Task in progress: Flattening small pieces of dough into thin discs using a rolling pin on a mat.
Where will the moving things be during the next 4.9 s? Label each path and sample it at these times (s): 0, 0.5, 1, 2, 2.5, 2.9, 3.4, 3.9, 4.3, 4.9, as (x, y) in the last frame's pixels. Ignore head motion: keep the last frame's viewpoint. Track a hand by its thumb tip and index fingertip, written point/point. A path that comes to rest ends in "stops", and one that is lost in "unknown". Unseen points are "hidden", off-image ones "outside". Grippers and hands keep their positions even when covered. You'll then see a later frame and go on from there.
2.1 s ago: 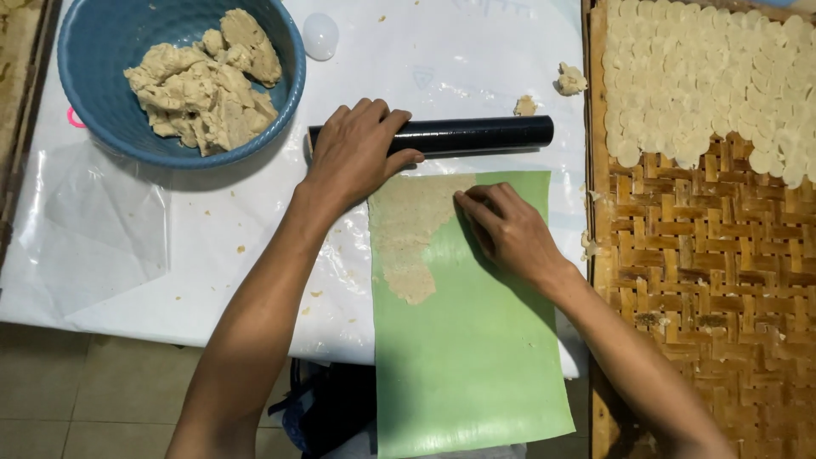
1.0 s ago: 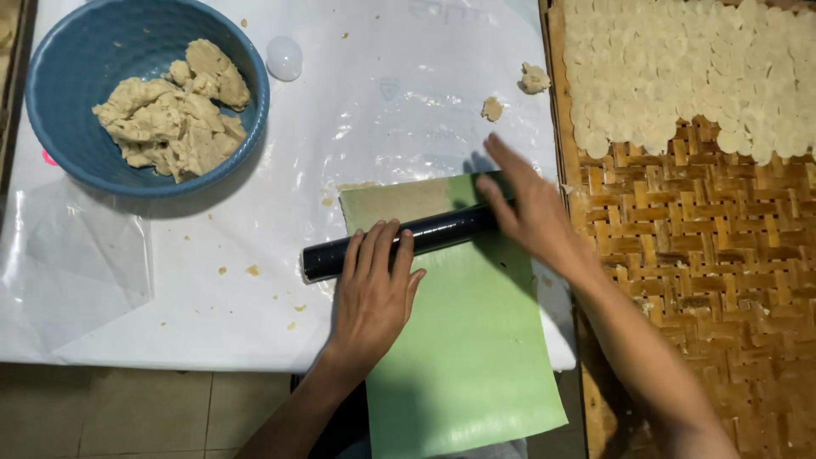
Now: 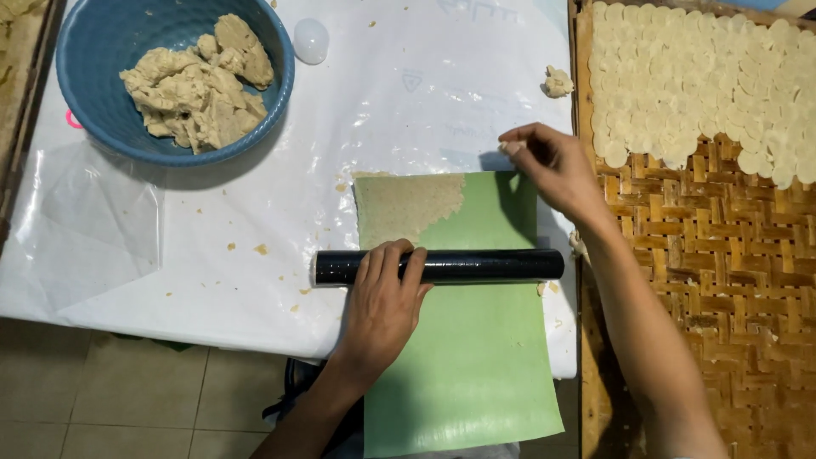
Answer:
black rolling pin: (439, 266) (436, 266) (435, 268) (436, 273) (429, 250) (431, 219) (431, 216) (427, 187) (424, 166) (426, 147)
small dough scrap: (510, 148) (459, 195) (461, 193) (461, 204) (457, 150) stops
left hand: (431, 285)/(424, 249) (431, 285)/(423, 247) (433, 285)/(423, 249) (432, 293)/(426, 253) (436, 268)/(426, 231) (432, 235)/(424, 197) (438, 225)/(413, 174) (421, 150)/(399, 117) (436, 177)/(427, 151) (424, 126)/(408, 147)
right hand: (513, 151)/(504, 143) (465, 197)/(461, 173) (473, 200)/(472, 191) (469, 207)/(469, 201) (513, 177)/(499, 166) (472, 173)/(479, 159) (478, 162)/(483, 151) (480, 97)/(486, 88) (494, 43)/(488, 42) (474, 136)/(467, 133)

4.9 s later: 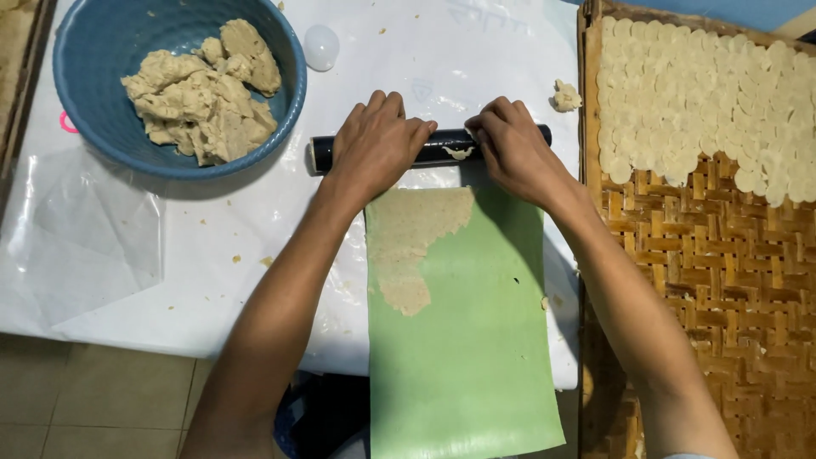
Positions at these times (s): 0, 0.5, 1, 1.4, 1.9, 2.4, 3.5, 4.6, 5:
black rolling pin: (431, 147) (432, 145) (433, 147) (446, 151) (436, 207) (427, 213) (440, 147) (443, 137) (452, 147)
small dough scrap: (459, 153) (450, 146) (470, 205) (469, 206) (469, 206) (469, 206) (469, 206) (479, 211) (479, 204)
left hand: (430, 125)/(412, 145) (429, 118)/(408, 148) (445, 142)/(426, 134) (445, 169)/(443, 127) (446, 219)/(453, 179) (448, 213)/(443, 167) (430, 123)/(416, 132) (441, 165)/(424, 126) (441, 171)/(434, 130)
right hand: (480, 137)/(473, 133) (464, 146)/(456, 141) (472, 206)/(483, 205) (494, 203)/(489, 192) (483, 166)/(488, 160) (482, 170)/(489, 162) (507, 124)/(495, 127) (490, 213)/(492, 211) (498, 214)/(493, 206)

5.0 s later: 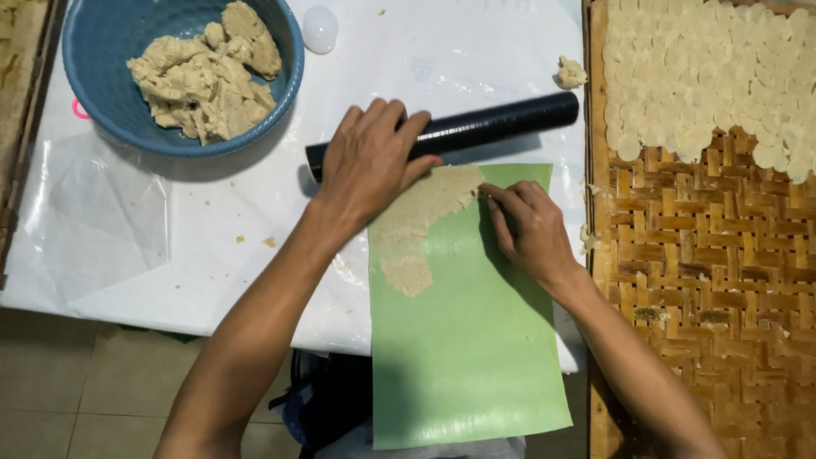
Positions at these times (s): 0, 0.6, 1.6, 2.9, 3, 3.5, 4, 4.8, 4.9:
black rolling pin: (442, 135) (446, 186) (456, 229) (436, 189) (434, 184) (431, 150) (437, 125) (436, 125) (447, 134)
small dough scrap: (473, 193) hidden (476, 197) hidden hidden hidden (459, 121) (465, 189) (465, 189)
left hand: (432, 159)/(424, 119) (451, 205)/(440, 150) (440, 255)/(455, 219) (434, 167)/(418, 134) (430, 154)/(412, 118) (437, 148)/(420, 127) (425, 100)/(408, 117) (425, 146)/(423, 101) (430, 154)/(432, 113)
right hand: (491, 202)/(487, 194) (489, 136)/(489, 135) (481, 193)/(486, 187) (481, 142)/(482, 107) (479, 130)/(484, 92) (493, 45)/(498, 35) (477, 132)/(467, 114) (478, 216)/(475, 189) (489, 211)/(479, 201)

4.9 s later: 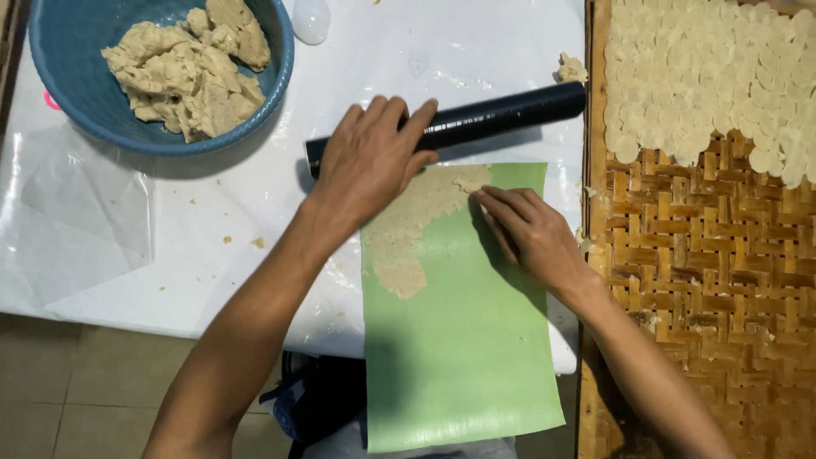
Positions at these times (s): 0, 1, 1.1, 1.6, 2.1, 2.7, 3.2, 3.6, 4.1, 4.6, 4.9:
black rolling pin: (446, 129) (445, 212) (445, 220) (443, 199) (449, 220) (446, 171) (452, 227) (463, 236) (461, 237) (461, 240) (462, 269)
small dough lump: (570, 69) (570, 69) (570, 69) (570, 69) (570, 69) (570, 69) (570, 69) (585, 51) (584, 59) (582, 63) (570, 71)
left hand: (427, 150)/(430, 105) (445, 268)/(438, 208) (445, 283)/(442, 228) (439, 239)/(427, 185) (456, 288)/(432, 224) (446, 175)/(410, 122) (437, 259)/(436, 213) (437, 256)/(443, 216) (433, 256)/(437, 217) (420, 258)/(437, 221) (423, 281)/(444, 246)
right hand: (488, 210)/(479, 199) (489, 225)/(496, 178) (492, 243)/(498, 198) (485, 192)/(488, 146) (494, 238)/(505, 191) (486, 150)/(498, 100) (542, 186)/(542, 162) (560, 62)/(589, 49) (596, 65)/(593, 59) (579, 77)/(593, 59) (578, 69)/(577, 59)

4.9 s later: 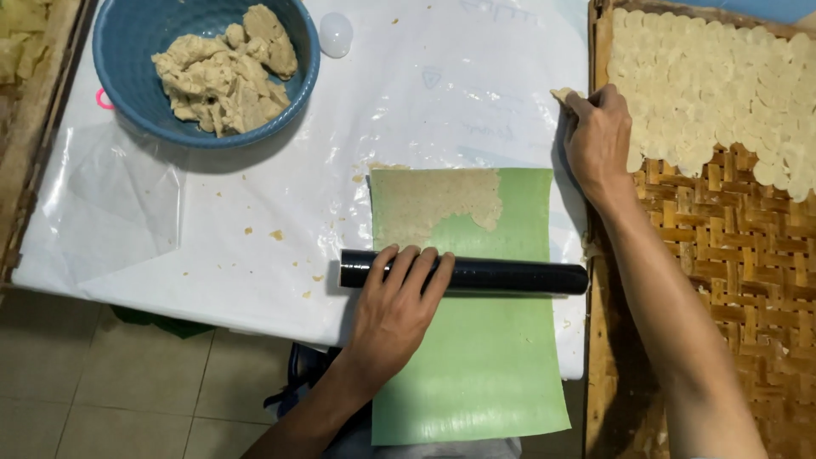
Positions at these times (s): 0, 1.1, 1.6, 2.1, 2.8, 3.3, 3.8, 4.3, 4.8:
black rolling pin: (463, 274) (342, 203) (347, 208) (395, 192) (409, 193) (411, 196) (411, 163) (422, 183) (425, 204)
green mat: (465, 303) (465, 303) (471, 301) (476, 243) (470, 242) stops
pinch of dough: hidden (384, 253) (393, 220) (393, 220) (393, 220) (393, 220) (393, 220) (393, 220) hidden
left hand: (426, 286)/(446, 252) (320, 254)/(290, 223) (318, 261)/(293, 222) (367, 216)/(365, 174) (395, 200)/(380, 160) (397, 205)/(369, 156) (382, 185)/(357, 138) (396, 183)/(370, 160) (395, 220)/(365, 169)
right hand: (572, 97)/(571, 88) (387, 251)/(380, 239) outside/(384, 410) (437, 398)/(423, 324) (424, 164)/(425, 125) (430, 171)/(440, 126) (436, 82)/(453, 52) (428, 119)/(453, 82) (445, 194)/(457, 148)

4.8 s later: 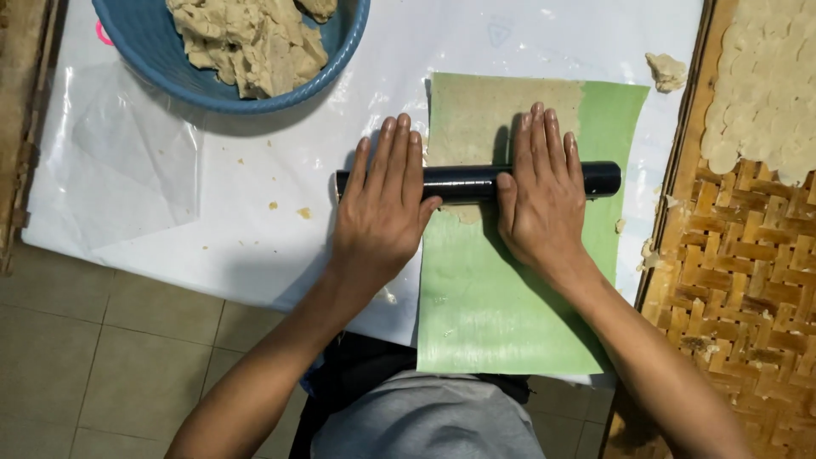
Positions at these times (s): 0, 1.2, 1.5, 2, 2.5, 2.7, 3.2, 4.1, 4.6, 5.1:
black rolling pin: (478, 182) (492, 207) (493, 176) (488, 228) (489, 277) (494, 271) (486, 275) (492, 278) (489, 287) (490, 288)
small dough lump: (666, 71) (666, 71) (666, 71) (666, 71) (666, 71) (666, 71) (647, 88) (669, 90) (655, 115) (662, 103)
left hand: (441, 197)/(414, 135) (423, 208)/(429, 181) (450, 181)/(427, 154) (445, 254)/(426, 192) (438, 337)/(427, 293) (452, 308)/(449, 264) (452, 293)/(454, 265) (440, 300)/(461, 275) (444, 322)/(461, 294) (452, 324)/(461, 295)
right hand: (503, 173)/(526, 116) (518, 188)/(532, 172) (507, 133)/(529, 90) (505, 242)/(528, 190) (498, 314)/(512, 276) (513, 276)/(516, 238) (648, 103)/(664, 76) (703, 90)/(706, 41) (660, 118)/(666, 109) (657, 123)/(681, 118)

